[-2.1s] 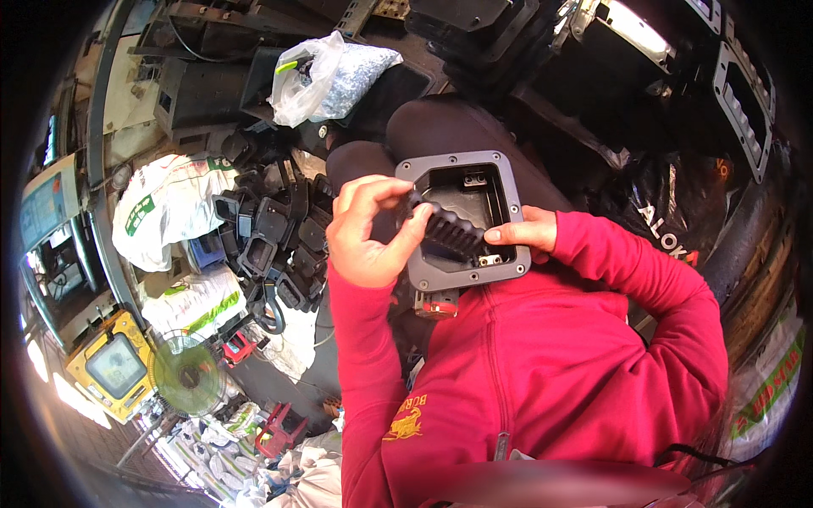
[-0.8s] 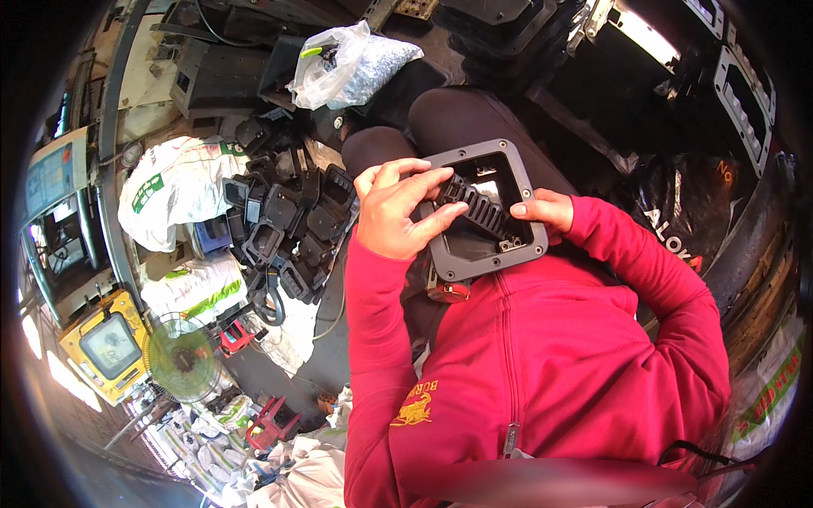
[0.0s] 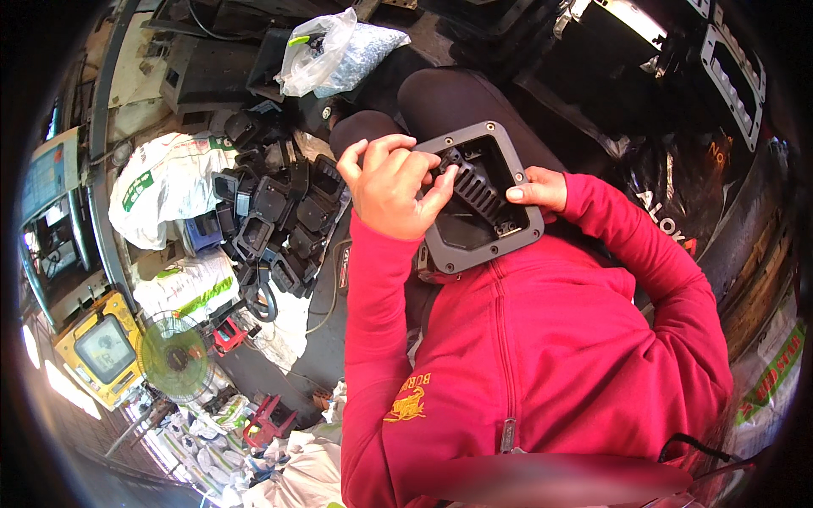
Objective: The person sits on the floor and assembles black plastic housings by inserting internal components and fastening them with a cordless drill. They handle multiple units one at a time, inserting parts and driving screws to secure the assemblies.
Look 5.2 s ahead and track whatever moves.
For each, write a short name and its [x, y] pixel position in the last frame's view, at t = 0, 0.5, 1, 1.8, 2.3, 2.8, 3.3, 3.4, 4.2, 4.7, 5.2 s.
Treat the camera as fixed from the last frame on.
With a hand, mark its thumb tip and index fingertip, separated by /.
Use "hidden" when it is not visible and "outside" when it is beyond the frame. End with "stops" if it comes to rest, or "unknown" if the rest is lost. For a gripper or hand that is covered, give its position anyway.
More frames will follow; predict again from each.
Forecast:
black plastic housing: [476, 198] [472, 195] [474, 200] [487, 198] [488, 193] [489, 178] [478, 167] [481, 167] [461, 130] [453, 142] [445, 138]
black ribbed handle insert: [475, 190] [460, 193] [459, 203] [484, 195] [487, 188] [486, 176] [453, 177] [389, 191] [368, 210] [396, 221] [391, 222]
left hand: [445, 171]/[434, 164] [418, 167]/[409, 162] [425, 166]/[415, 158] [456, 178]/[458, 167] [461, 178]/[471, 155] [467, 172]/[456, 129] [398, 137]/[390, 123] [339, 140]/[338, 127] [334, 158]/[350, 140] [411, 176]/[390, 146] [404, 170]/[390, 153]
right hand: [503, 193]/[504, 212] [503, 187]/[508, 212] [501, 199]/[506, 214] [526, 209]/[487, 190] [529, 208]/[486, 186] [518, 206]/[488, 190] [499, 205]/[478, 196] [495, 208]/[471, 193] [459, 185]/[463, 197] [474, 185]/[441, 201] [478, 165]/[441, 201]

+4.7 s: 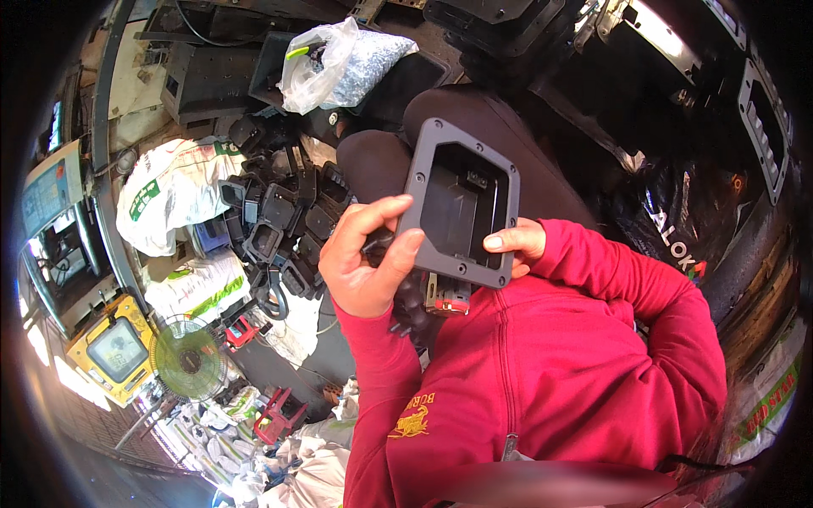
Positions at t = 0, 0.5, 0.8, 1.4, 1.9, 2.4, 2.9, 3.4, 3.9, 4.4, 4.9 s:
black plastic housing: [461, 203] [452, 205] [454, 206] [448, 231] [471, 205] [734, 207] [748, 288] [744, 248] hidden hidden hidden
black ribbed handle insert: [401, 282] [397, 281] [392, 286] [422, 241] [482, 166] hidden hidden hidden hidden hidden hidden
black plastic housing: [765, 130] [765, 130] [765, 130] [765, 130] [765, 130] [765, 130] [765, 130] [765, 130] [765, 130] [745, 109] [759, 153]
left hand: [416, 233]/[394, 200] [410, 225]/[395, 205] [398, 233]/[393, 215] [407, 180]/[399, 153] [521, 395]/[560, 405] outside [511, 350]/[513, 348] [475, 237]/[477, 236] [509, 265]/[513, 252] [512, 270]/[515, 253] [508, 264]/[507, 225]
right hand: [483, 235]/[449, 243] [488, 205]/[449, 239] [476, 219]/[449, 247] [467, 243]/[460, 264] [495, 231]/[471, 227] [721, 229]/[697, 235] [739, 280]/[727, 279] [735, 240]/[719, 237] [768, 216]/[775, 207] [726, 142]/[751, 125] [743, 211]/[765, 166]

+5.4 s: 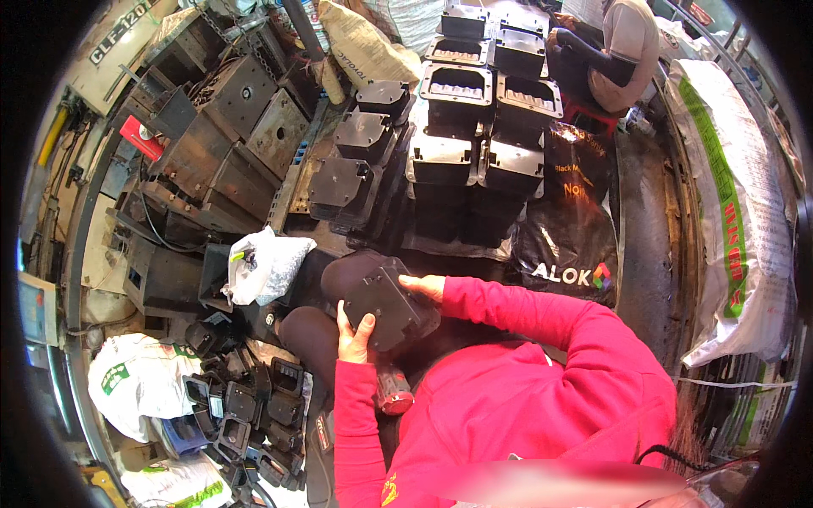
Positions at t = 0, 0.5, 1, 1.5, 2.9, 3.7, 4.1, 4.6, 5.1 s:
black plastic housing: [386, 309] [383, 312] [378, 288] [373, 289] [378, 290] [384, 312] [389, 310] [403, 324] [394, 333]
left hand: [370, 318]/[343, 296] [377, 324]/[335, 307] [388, 320]/[385, 300] [396, 309]/[397, 300] [395, 314]/[395, 304] [366, 313]/[363, 305] [351, 312]/[349, 308] [366, 326]/[367, 318] [380, 307]/[384, 303]
right hand: [396, 284]/[390, 305] [403, 287]/[409, 285] [376, 271]/[359, 292] [384, 284]/[379, 293] [386, 279]/[366, 291] [403, 265]/[390, 269] [417, 267]/[417, 280] [410, 293]/[408, 300] [410, 296]/[411, 308]

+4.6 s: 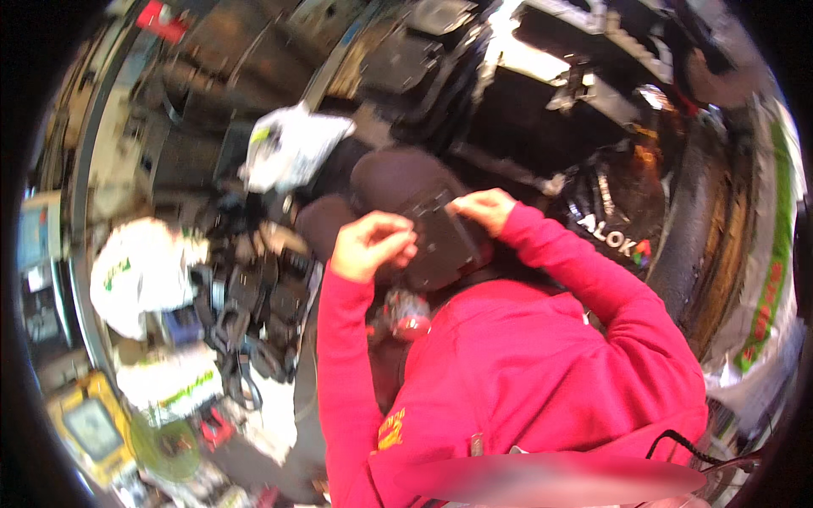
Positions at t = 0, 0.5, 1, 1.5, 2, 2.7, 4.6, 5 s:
black plastic housing: [441, 241] [431, 250] [432, 254] [436, 255] [440, 255] [448, 247] [436, 258] [437, 255]
left hand: [402, 236]/[404, 227] [423, 219]/[428, 213] [429, 221]/[436, 213] [432, 220]/[435, 215] [421, 229]/[418, 222] [371, 343]/[365, 305] [395, 332]/[383, 279] [402, 347]/[372, 272]
right hand: [455, 206]/[449, 213] [457, 211]/[453, 223] [453, 242]/[451, 214] [452, 245]/[454, 210] [437, 257]/[448, 213] [450, 239]/[453, 210] [451, 264]/[461, 234] [446, 268]/[454, 231]

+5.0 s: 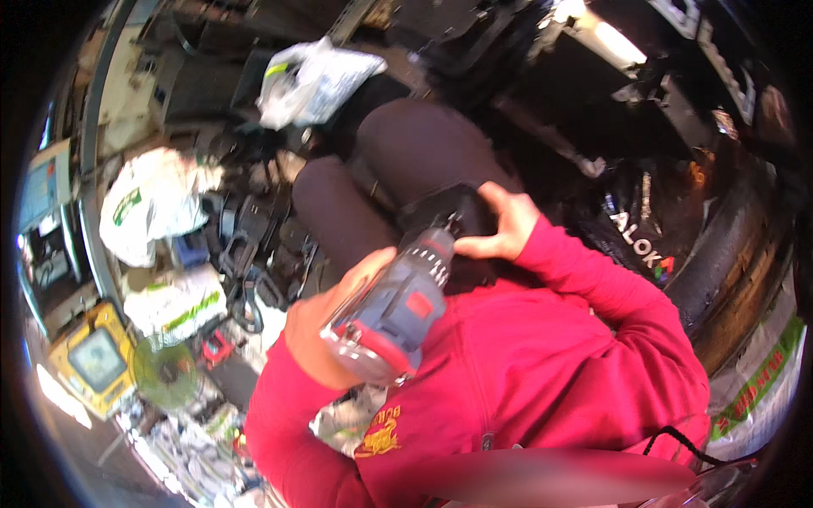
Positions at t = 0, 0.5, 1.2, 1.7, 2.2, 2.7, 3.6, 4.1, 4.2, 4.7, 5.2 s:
black plastic housing: [452, 234] [461, 242] [450, 246] [384, 256] stops
gray and red cordless drill: [396, 309] [386, 288] [315, 289] [375, 316] [372, 316] [348, 321] [360, 325] [358, 328] [357, 330] stops
left hand: [395, 334]/[375, 253] [395, 307]/[398, 272] [336, 314]/[318, 280] [389, 324]/[372, 270] [385, 319]/[369, 267] [375, 331]/[351, 273] [369, 323]/[346, 277] [353, 315]/[348, 280] [358, 321]/[349, 282] [380, 332]/[354, 281] [365, 337]/[349, 288]
right hand: [459, 250]/[476, 206] [447, 250]/[471, 209] [427, 225]/[443, 180] [478, 173]/[434, 140] [473, 170]/[428, 149] [450, 195]/[435, 190] [448, 198]/[437, 196] [445, 195]/[436, 193] [444, 198]/[436, 198] [443, 203]/[435, 203] [457, 186]/[445, 181]

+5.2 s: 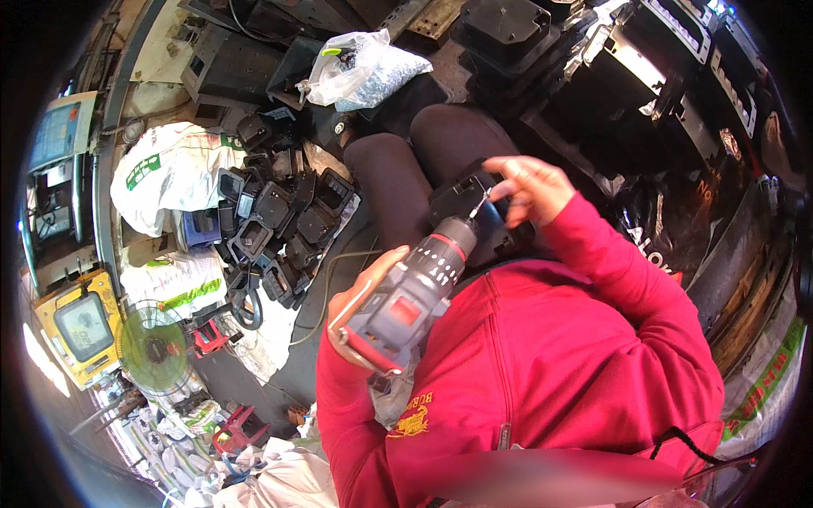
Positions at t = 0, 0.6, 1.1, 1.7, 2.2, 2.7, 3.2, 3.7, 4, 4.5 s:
black plastic housing: [478, 216] [469, 218] [472, 211] [484, 197] [489, 176] [477, 182] [468, 197] stops
gray and red cordless drill: [409, 300] [401, 345] [426, 327] [450, 317] [452, 294] [475, 279] [430, 329] [446, 298] [423, 297] [409, 308]
left hand: [407, 307]/[395, 255] [398, 343]/[395, 304] [429, 345]/[422, 293] [449, 342]/[437, 277] [469, 314]/[453, 260] [482, 315]/[458, 243] [438, 334]/[423, 273] [452, 313]/[436, 251] [435, 311]/[417, 253] [407, 300]/[416, 264]
right hand: [510, 169]/[495, 167] [485, 226]/[498, 193] [484, 218]/[499, 192] [492, 211]/[496, 184] [500, 201]/[502, 175] [503, 191]/[503, 170] [564, 140]/[531, 150] [543, 156]/[487, 173] [519, 199]/[495, 189] [516, 220]/[497, 209]

